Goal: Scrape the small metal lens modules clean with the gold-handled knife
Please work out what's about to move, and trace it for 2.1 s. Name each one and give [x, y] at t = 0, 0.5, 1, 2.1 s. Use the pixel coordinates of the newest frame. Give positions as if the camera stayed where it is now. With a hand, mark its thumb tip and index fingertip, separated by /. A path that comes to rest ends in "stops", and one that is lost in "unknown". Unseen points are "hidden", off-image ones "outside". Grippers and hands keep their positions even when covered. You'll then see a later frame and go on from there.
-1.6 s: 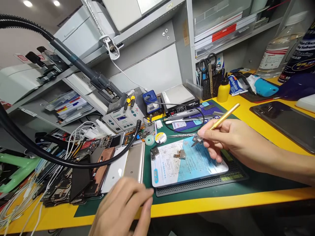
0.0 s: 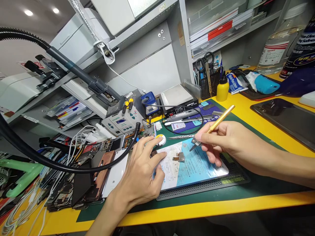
left hand: [157, 165]/[166, 156] [157, 164]/[166, 154] [177, 163]/[181, 155] [177, 163]/[179, 157]
right hand: [195, 142]/[202, 144] [194, 141]/[203, 144] [194, 136]/[202, 139] [193, 136]/[201, 146]

